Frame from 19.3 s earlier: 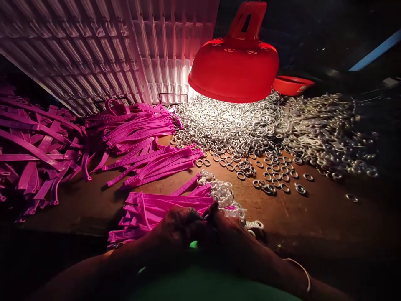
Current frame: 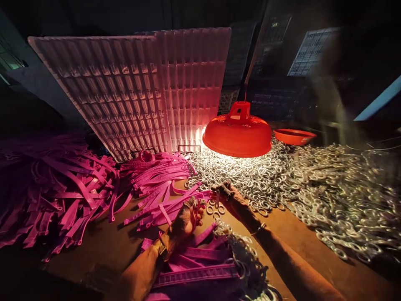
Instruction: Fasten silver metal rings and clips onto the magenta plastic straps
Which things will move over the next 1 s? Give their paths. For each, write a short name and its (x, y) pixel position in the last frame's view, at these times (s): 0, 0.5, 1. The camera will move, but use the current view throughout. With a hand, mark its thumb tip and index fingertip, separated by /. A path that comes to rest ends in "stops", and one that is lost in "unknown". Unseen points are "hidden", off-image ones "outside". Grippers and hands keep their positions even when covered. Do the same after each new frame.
silver metal ring: (215, 191) (210, 200) (211, 203)
right hand: (218, 187)/(219, 191) (208, 200)/(206, 203) (208, 199)/(207, 206)

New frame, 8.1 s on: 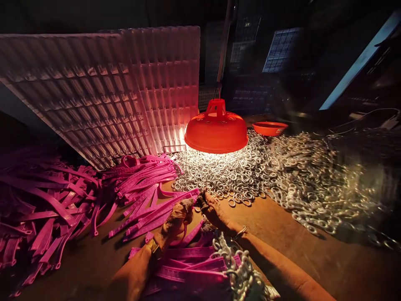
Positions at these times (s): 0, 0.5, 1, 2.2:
magenta plastic strap: (175, 203) (185, 229) (203, 280) (210, 270)

